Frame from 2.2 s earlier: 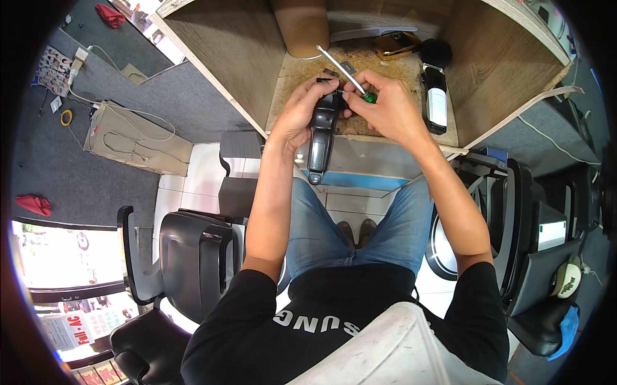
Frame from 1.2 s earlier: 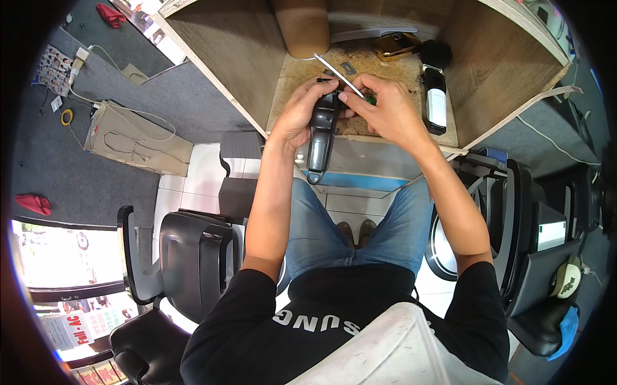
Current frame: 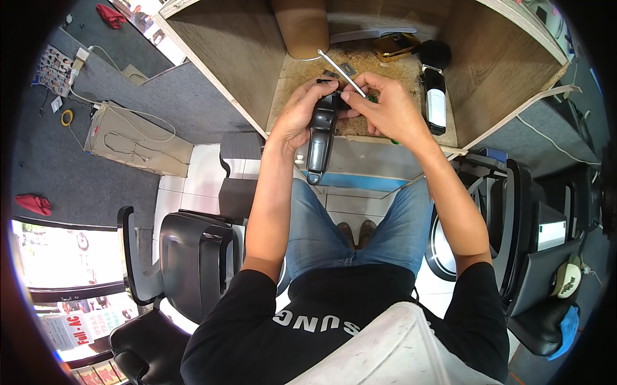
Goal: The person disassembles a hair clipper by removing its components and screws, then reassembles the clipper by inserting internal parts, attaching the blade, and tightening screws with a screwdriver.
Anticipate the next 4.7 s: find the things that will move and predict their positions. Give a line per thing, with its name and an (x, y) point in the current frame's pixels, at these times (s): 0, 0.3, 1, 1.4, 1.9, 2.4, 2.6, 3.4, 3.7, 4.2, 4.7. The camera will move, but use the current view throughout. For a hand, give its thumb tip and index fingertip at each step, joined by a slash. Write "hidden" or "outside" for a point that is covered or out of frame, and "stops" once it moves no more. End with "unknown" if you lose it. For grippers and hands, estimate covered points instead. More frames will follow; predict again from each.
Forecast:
green-handled screwdriver: (364, 96) (364, 97) (394, 82) (389, 84) (378, 92) (377, 73) (372, 65) stops
left hand: (334, 80)/(343, 84) (332, 80)/(341, 84) (332, 80)/(341, 84) (327, 82)/(336, 85) (319, 80)/(327, 83) (323, 83)/(329, 84) (326, 83)/(331, 84) (345, 110)/(341, 94) (344, 112)/(342, 93) (349, 118)/(341, 92) (345, 114)/(340, 92)
right hand: (345, 95)/(349, 97) (344, 96)/(349, 96) (388, 81)/(395, 79) (393, 87)/(398, 81) (389, 111)/(388, 96) (389, 96)/(389, 82) (372, 85)/(376, 71) (349, 116)/(348, 103) stops

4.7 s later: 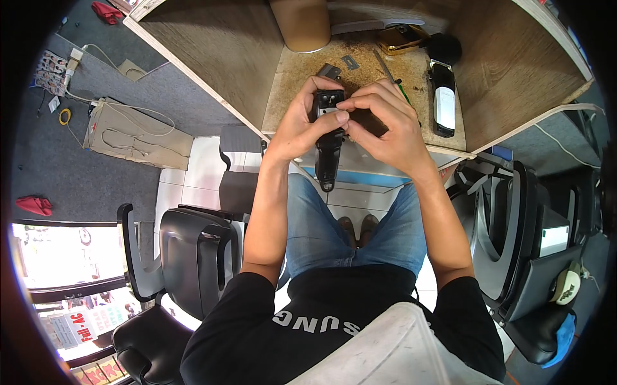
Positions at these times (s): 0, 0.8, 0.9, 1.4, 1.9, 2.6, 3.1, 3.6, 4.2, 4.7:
small white plastic clipper part: (369, 100) (369, 100) (369, 98) (362, 92) (340, 96) (356, 84) (362, 86) (364, 91) hidden hidden
right hand: (351, 121)/(349, 107) (381, 100)/(379, 88) (378, 100)/(377, 88) (368, 96)/(371, 86) (343, 103)/(348, 93) (371, 85)/(361, 78) (374, 88)/(368, 85) (373, 92)/(373, 86) (351, 107)/(349, 100) (351, 103)/(341, 80)

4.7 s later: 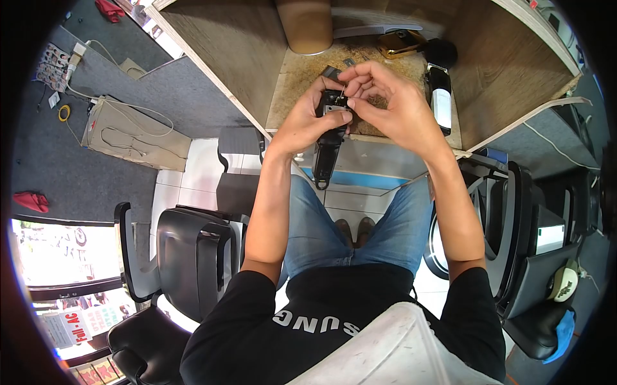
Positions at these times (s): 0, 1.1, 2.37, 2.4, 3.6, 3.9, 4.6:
black hair clipper: (329, 140) (329, 140) (359, 183) (359, 183) (366, 191) stops
left hand: (349, 115)/(345, 93) (350, 114)/(346, 94) (373, 193)/(367, 160) (373, 193)/(367, 161) (380, 201)/(370, 170) (378, 200)/(365, 168) (375, 200)/(373, 170)
right hand: (355, 101)/(345, 79) (351, 100)/(340, 78) (379, 190)/(384, 183) (379, 191)/(385, 185) (388, 195)/(392, 189) (380, 199)/(384, 193) (390, 195)/(394, 182)

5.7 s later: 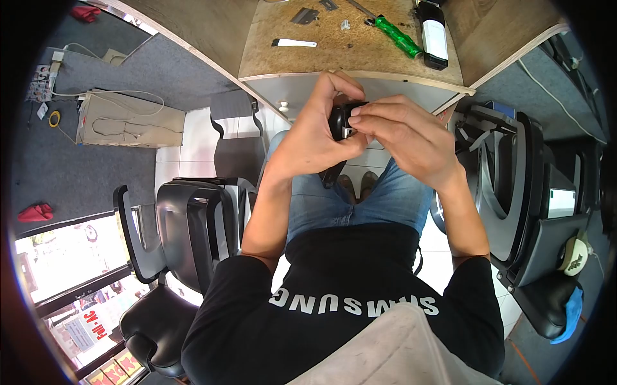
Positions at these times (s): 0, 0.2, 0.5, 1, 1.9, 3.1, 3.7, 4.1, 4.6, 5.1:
black hair clipper: (340, 130) (345, 130) (353, 125) (353, 125) (356, 128) (355, 151) (345, 169) (297, 119) (288, 72) (300, 75)
left hand: (363, 138)/(358, 95) (366, 138)/(359, 96) (364, 135)/(362, 95) (380, 144)/(357, 94) (378, 138)/(363, 97) (378, 159)/(370, 111) (362, 134)/(367, 111) (294, 74)/(294, 54) (283, 27)/(296, 24) (306, 31)/(303, 21)
right hand: (371, 139)/(359, 121) (375, 137)/(364, 123) (376, 136)/(372, 121) (375, 145)/(376, 131) (373, 142)/(384, 124) (368, 139)/(376, 118) (387, 93)/(374, 100) (377, 48)/(378, 42) (351, 23)/(356, 19) (345, 25)/(352, 24)

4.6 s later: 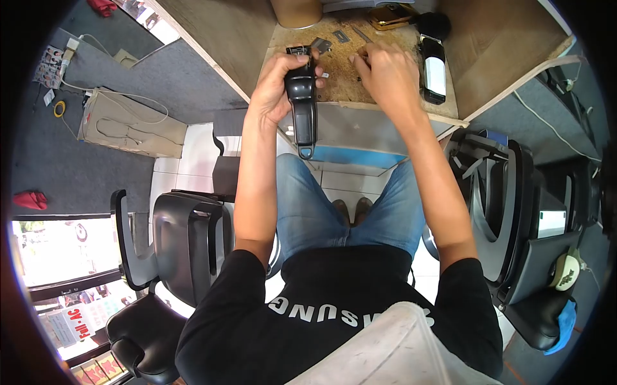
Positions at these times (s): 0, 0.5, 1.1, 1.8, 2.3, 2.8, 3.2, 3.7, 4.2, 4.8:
black hair clipper: (303, 100) (314, 103) (323, 106) (326, 108) (328, 110) (330, 109) (329, 97) (334, 83) stops
small white plastic clipper part: (352, 59) (353, 53) (347, 64) (340, 62) (338, 67) (343, 72) (343, 73) stops
left hand: (302, 57)/(313, 54) (323, 63)/(319, 52) (339, 72)/(336, 56) (347, 76)/(338, 59) (350, 86)/(338, 60) (355, 95)/(339, 56) (359, 93)/(332, 59) (349, 88)/(324, 57) (359, 82)/(327, 58) (353, 85)/(325, 61)
right hand: (362, 58)/(366, 53) (358, 61)/(364, 60) (355, 71)/(359, 66) (352, 67)/(348, 57) (348, 73)/(347, 65) (353, 79)/(351, 70) (352, 79)/(352, 69) (349, 83)/(347, 67) (351, 82)/(350, 63) (349, 84)/(353, 65)

